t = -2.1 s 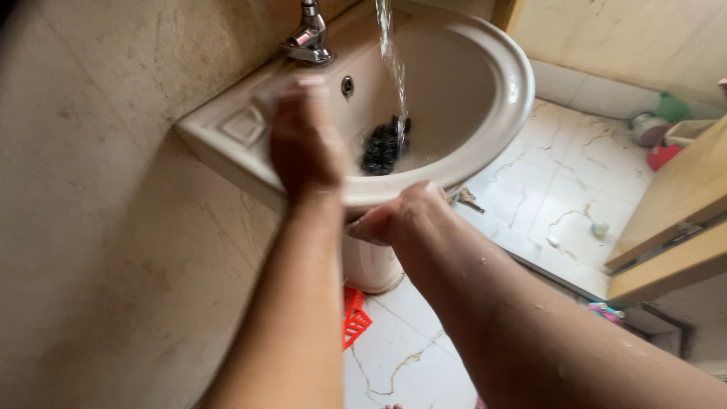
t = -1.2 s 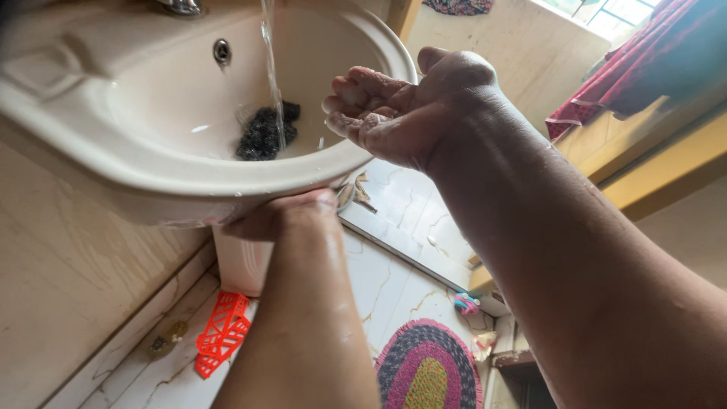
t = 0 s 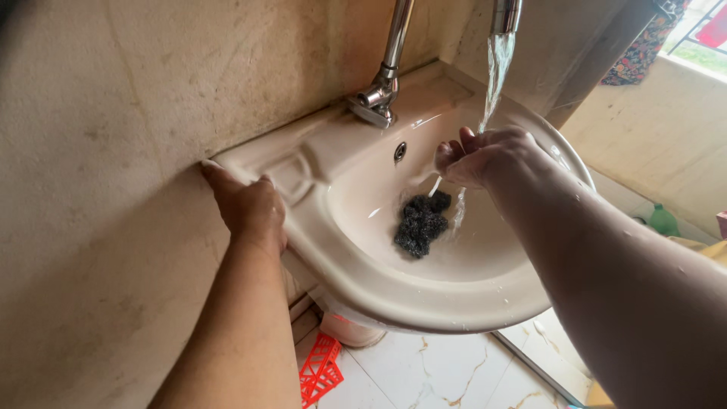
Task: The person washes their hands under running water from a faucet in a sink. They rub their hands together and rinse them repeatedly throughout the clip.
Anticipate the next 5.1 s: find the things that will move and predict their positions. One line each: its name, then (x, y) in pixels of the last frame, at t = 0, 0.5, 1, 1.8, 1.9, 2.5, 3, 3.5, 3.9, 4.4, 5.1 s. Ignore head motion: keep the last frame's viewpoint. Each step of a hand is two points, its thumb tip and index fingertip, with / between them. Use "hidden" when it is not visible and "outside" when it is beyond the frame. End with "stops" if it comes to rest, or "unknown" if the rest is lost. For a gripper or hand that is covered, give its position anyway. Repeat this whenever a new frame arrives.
right hand: (480, 148)/(468, 136) (451, 101)/(438, 96) (433, 101)/(425, 122) (441, 139)/(428, 142) (450, 129)/(436, 132) (468, 134)/(434, 154) (447, 165)/(434, 161) (451, 143)/(437, 143) (458, 145)/(442, 144) (452, 155)/(433, 152) (427, 151)/(414, 156)

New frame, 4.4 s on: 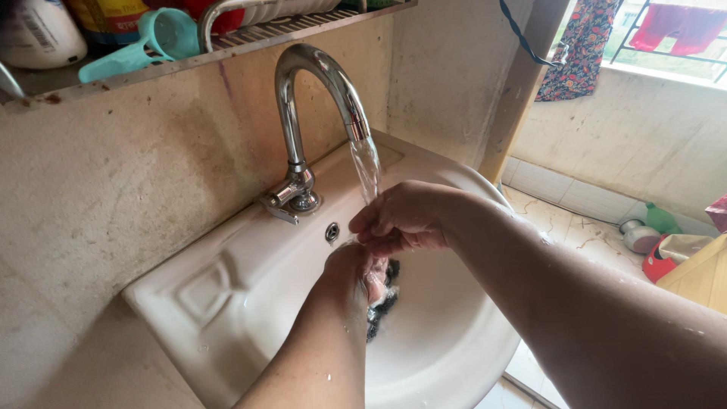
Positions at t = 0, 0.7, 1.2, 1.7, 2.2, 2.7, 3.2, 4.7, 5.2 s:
right hand: (376, 229)/(356, 229) (348, 231)/(339, 236) (378, 266)/(374, 272) (397, 248)/(386, 244) (386, 253)/(374, 247) (376, 298)/(368, 294) (368, 329)/(371, 321) (388, 253)/(388, 256) (345, 229)/(319, 234)

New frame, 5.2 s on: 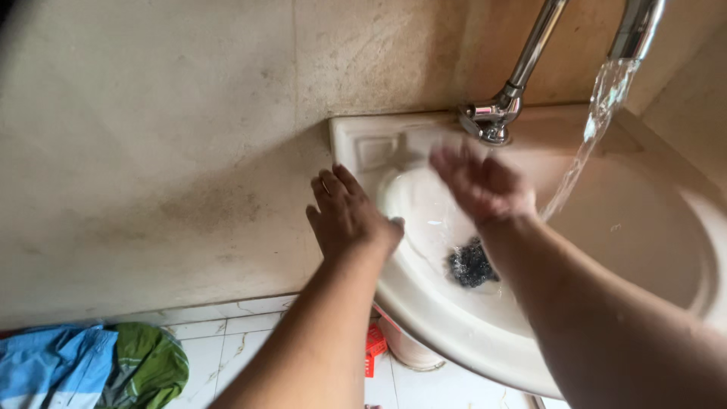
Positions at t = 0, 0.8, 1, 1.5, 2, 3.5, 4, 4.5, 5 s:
left hand: (399, 226)/(329, 169) (369, 202)/(367, 149) (396, 254)/(419, 217) (436, 284)/(441, 278) (504, 228)/(500, 230) (455, 193)/(474, 210) (522, 153)/(541, 175) (480, 169)/(495, 192) (399, 171)/(418, 192)
right hand: (493, 194)/(466, 186) (519, 245)/(519, 242) (509, 248)/(499, 237) (499, 220)/(495, 217) (507, 196)/(494, 199) (530, 206)/(523, 204) (580, 194)/(559, 189) (537, 210)/(514, 198) (523, 96)/(514, 95)

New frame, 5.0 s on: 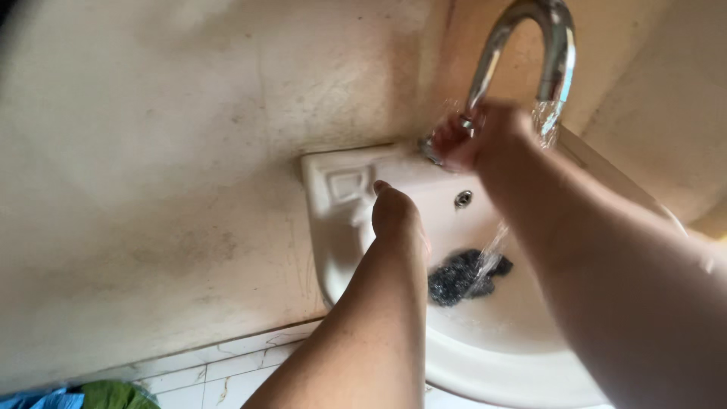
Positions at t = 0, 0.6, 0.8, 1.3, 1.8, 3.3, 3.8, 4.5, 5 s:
left hand: (379, 185)/(399, 203) (480, 191)/(510, 205) (484, 180)/(512, 193) (461, 215)/(484, 229) (392, 181)/(398, 199) (493, 177)/(515, 187) (475, 188)/(501, 194) (434, 236)/(454, 236) (403, 154)/(426, 166)
right hand: (487, 109)/(479, 109) (531, 209)/(511, 210) (535, 195)/(507, 194) (500, 241)/(483, 238) (451, 61)/(444, 70) (523, 192)/(504, 187) (524, 206)/(509, 203) (473, 237)/(456, 236) (457, 104)/(448, 110)

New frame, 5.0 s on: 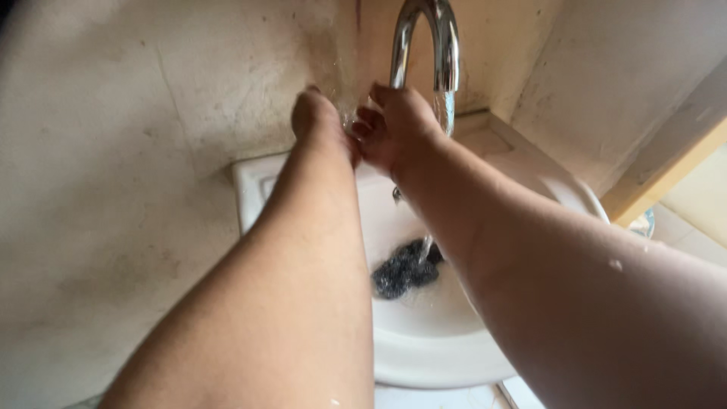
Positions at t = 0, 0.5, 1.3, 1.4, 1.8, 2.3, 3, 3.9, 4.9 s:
left hand: (338, 139)/(363, 148) (420, 175)/(442, 183) (345, 196)/(365, 200) (331, 184)/(351, 188) (368, 174)/(384, 181) (423, 181)/(440, 187) (336, 192)/(337, 205) (420, 188)/(438, 193) (415, 218)/(425, 212)
right hand: (381, 84)/(374, 91) (468, 188)/(450, 189) (404, 198)/(397, 196) (401, 154)/(395, 153) (415, 164)/(404, 165) (465, 195)/(446, 195) (427, 195)/(411, 196) (454, 194)/(441, 195) (519, 259)/(556, 217)

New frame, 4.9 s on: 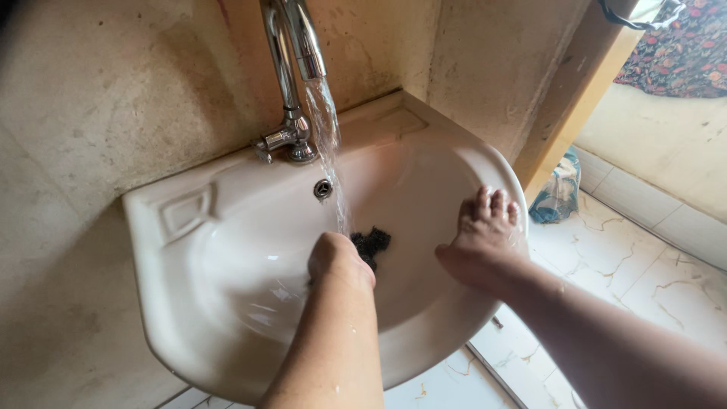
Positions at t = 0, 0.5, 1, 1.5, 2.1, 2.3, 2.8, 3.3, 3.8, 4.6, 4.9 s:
black steel wool scrubber: (366, 249) (366, 249) (366, 249) (352, 255) (388, 287) (384, 279) (339, 292) (334, 289) (337, 276) (358, 245) (400, 241)
left hand: (334, 225)/(344, 216) (283, 209)/(292, 194) (227, 245)/(233, 225) (252, 279)/(239, 260) (248, 288)/(242, 275) (246, 292)/(242, 279) (253, 287)/(240, 281) (253, 278)/(233, 268) (251, 263)/(249, 273) (340, 290)/(328, 304) (375, 292)/(368, 313)
right hand: (441, 245)/(469, 195) (288, 358)/(309, 338) (352, 221)/(347, 224) (352, 247)/(346, 238) (368, 307)/(355, 298) (373, 306)/(373, 297) (331, 312)/(340, 303) (328, 316)/(339, 303) (329, 305)/(343, 290) (361, 302)/(368, 281) (434, 268)/(423, 263)

